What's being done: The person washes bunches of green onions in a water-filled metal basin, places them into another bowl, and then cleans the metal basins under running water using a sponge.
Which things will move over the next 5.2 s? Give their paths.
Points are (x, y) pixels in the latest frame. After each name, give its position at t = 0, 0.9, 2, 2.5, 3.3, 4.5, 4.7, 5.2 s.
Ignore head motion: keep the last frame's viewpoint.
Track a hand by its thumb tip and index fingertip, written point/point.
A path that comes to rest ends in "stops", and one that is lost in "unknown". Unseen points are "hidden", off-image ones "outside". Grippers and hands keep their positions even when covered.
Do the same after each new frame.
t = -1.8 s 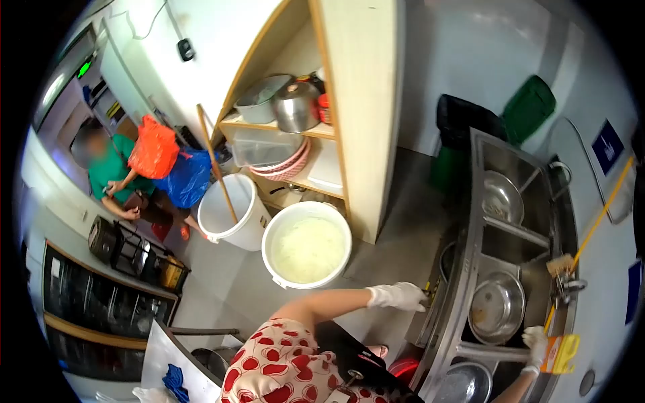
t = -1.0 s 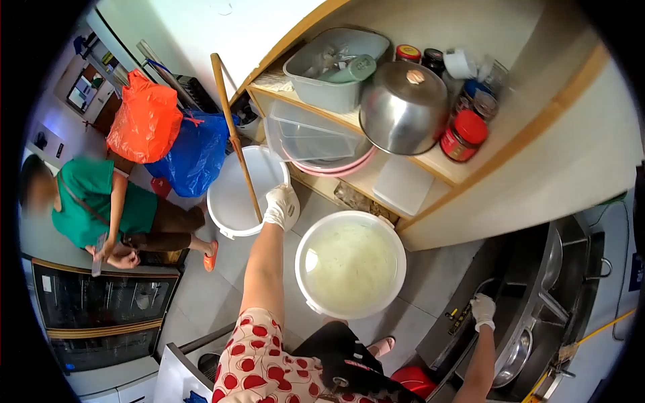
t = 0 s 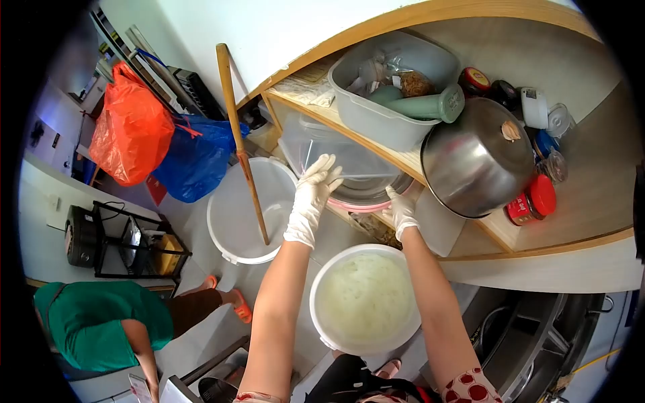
large steel basin: (365, 181) (366, 175) (396, 278) (468, 371) outside (560, 347) stops
clear plastic tray: (333, 149) (314, 140) (339, 159) (351, 157) (351, 157) hidden hidden hidden
left hand: (325, 173)/(326, 155) (303, 169)/(305, 148) (292, 178)/(292, 161) (341, 211)/(347, 207) outside outside outside outside
right hand: (385, 187)/(391, 195) (389, 182)/(393, 183) (447, 326)/(444, 319) outside/(491, 402) outside unknown

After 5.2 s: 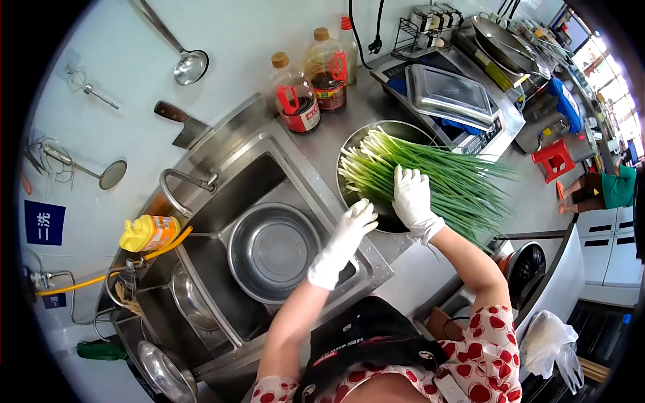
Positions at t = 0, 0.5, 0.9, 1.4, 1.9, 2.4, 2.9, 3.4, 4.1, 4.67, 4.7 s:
bunch of green onions: hidden (413, 190) (404, 191) (430, 165) (272, 253) (283, 257) (277, 262) (274, 259) (282, 257) (270, 264) (268, 264)
left hand: (366, 208)/(370, 202) (383, 190)/(387, 195) (395, 195)/(391, 188) (436, 191)/(416, 172) (265, 255)/(266, 246) (275, 254)/(272, 252) (251, 247)/(259, 244) (250, 248)/(255, 244) (269, 257)/(276, 254) (252, 252)/(257, 246) (248, 252)/(254, 243)
right hand: (398, 197)/(403, 167) (390, 210)/(396, 178) (397, 204)/(399, 180) (423, 198)/(436, 147) (264, 264)/(259, 236) (273, 252)/(277, 240) (252, 242)/(255, 237) (259, 237)/(259, 228) (270, 242)/(276, 234) (259, 268)/(258, 254) (258, 268)/(257, 256)

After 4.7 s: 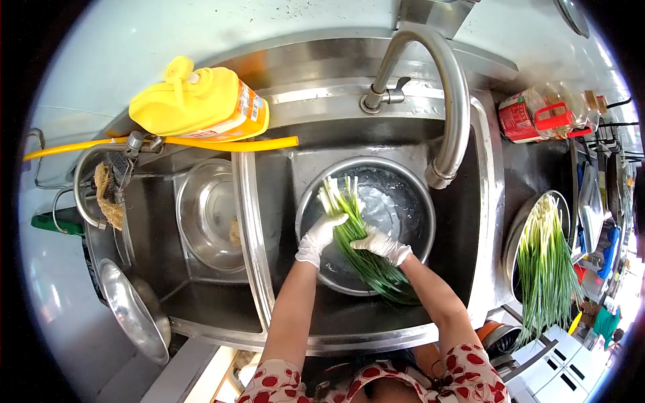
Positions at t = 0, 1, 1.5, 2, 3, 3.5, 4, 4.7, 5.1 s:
bunch of green onions: (361, 242) (355, 224) (352, 220) (346, 228) (225, 275) (134, 322) (143, 317) stops
bunch of green onions: hidden hidden hidden hidden hidden hidden hidden (559, 266) (574, 270)
left hand: (347, 215)/(353, 204) (339, 205)/(332, 185) (347, 210)/(338, 185) (334, 207)/(324, 192) (168, 309)/(145, 276) (116, 323)/(119, 312) (109, 346)/(103, 337) (501, 310)/(512, 294) (538, 289)/(540, 267)
right hand: (349, 244)/(348, 221) (399, 241)/(395, 221) (361, 253)/(377, 209) (385, 257)/(392, 234) (329, 286)/(328, 250) (150, 331)/(138, 320) (288, 285)/(290, 272) (545, 263)/(559, 253) (570, 272)/(571, 257)

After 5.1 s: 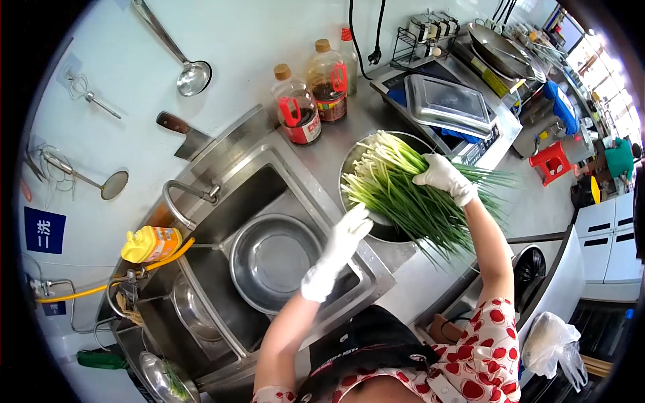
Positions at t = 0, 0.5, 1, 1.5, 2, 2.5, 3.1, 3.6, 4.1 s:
bunch of green onions: (428, 172) (424, 175) (263, 246) (270, 276) (274, 271) (279, 271) (289, 274) (289, 271) (275, 269)
left hand: (367, 224)/(363, 206) (435, 185)/(404, 160) (287, 275)/(230, 244) (258, 276)/(246, 283) (248, 263)/(262, 262) (254, 262)/(263, 256) (267, 263)/(274, 268) (269, 271)/(273, 273) (256, 270)/(268, 267)
right hand: (417, 179)/(417, 166) (421, 195)/(420, 166) (277, 273)/(266, 234) (266, 270)/(269, 244) (255, 256)/(254, 248) (255, 241)/(258, 243) (273, 261)/(280, 250) (282, 255)/(288, 250) (273, 262)/(281, 247)

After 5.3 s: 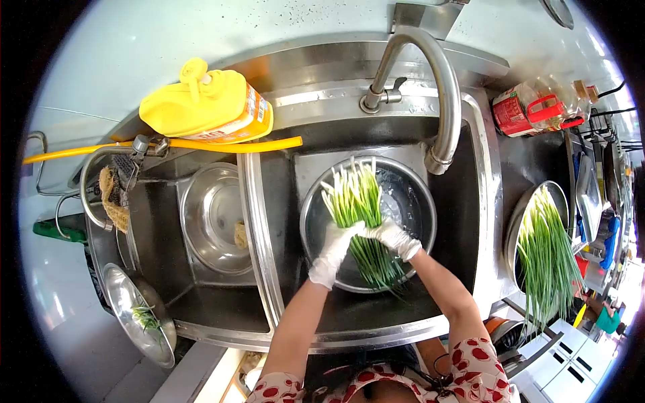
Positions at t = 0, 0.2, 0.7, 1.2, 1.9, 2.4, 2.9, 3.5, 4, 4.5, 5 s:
bunch of green onions: (363, 224) (360, 206) (361, 212) (362, 233) (359, 220) (366, 224) (391, 252) (369, 249) (263, 290) (119, 324) (142, 312)
left hand: (362, 223)/(359, 216) (365, 231)/(327, 212) (353, 250)/(340, 242) (356, 212)/(352, 214) (377, 215)/(368, 202) (405, 255)/(386, 223) (430, 281)/(419, 251) (407, 263)/(396, 240) (220, 313)/(196, 289) (100, 347)/(100, 334) (130, 333)/(113, 323)
right hand: (358, 233)/(358, 213) (368, 234)/(392, 192) (380, 229)/(392, 208) (361, 213)/(365, 208) (354, 235)/(356, 208) (374, 281)/(391, 227) (482, 301)/(484, 277) (503, 227)/(492, 222) (450, 237)/(454, 227) (386, 241)/(388, 232) (344, 268)/(349, 251)

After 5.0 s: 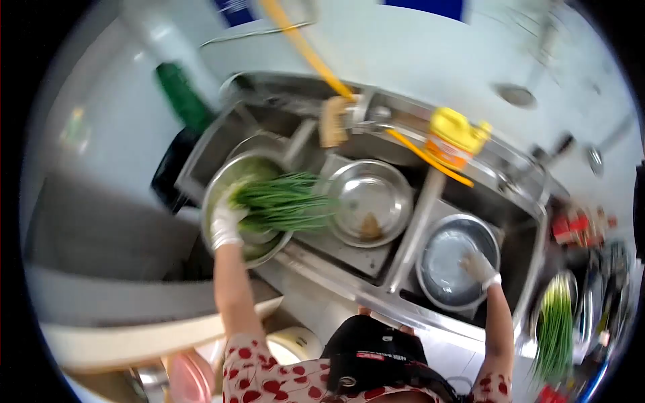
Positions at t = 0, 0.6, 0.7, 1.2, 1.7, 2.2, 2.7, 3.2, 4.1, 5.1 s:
bunch of green onions: (280, 203) (266, 200) stops
bunch of green onions: hidden (551, 332) (551, 332) (554, 325) (556, 326) (562, 317) (574, 294) (488, 260) (452, 266) (456, 259)
left hand: (246, 207)/(237, 186) (493, 195)/(494, 173) (533, 233)/(538, 222) (551, 306)/(545, 314) (555, 311)/(552, 311) (559, 306)/(558, 304) (569, 280)/(569, 271) (485, 251)/(479, 242) (440, 252)/(439, 254) (449, 232)/(454, 235)
right hand: (460, 260)/(462, 255) (560, 300)/(572, 299) (548, 317)/(573, 312) (556, 322)/(562, 317) (552, 330)/(559, 322) (556, 326)/(564, 316) (561, 304)/(571, 291) (477, 279)/(489, 255) (460, 249)/(459, 250) (455, 237)/(455, 231)

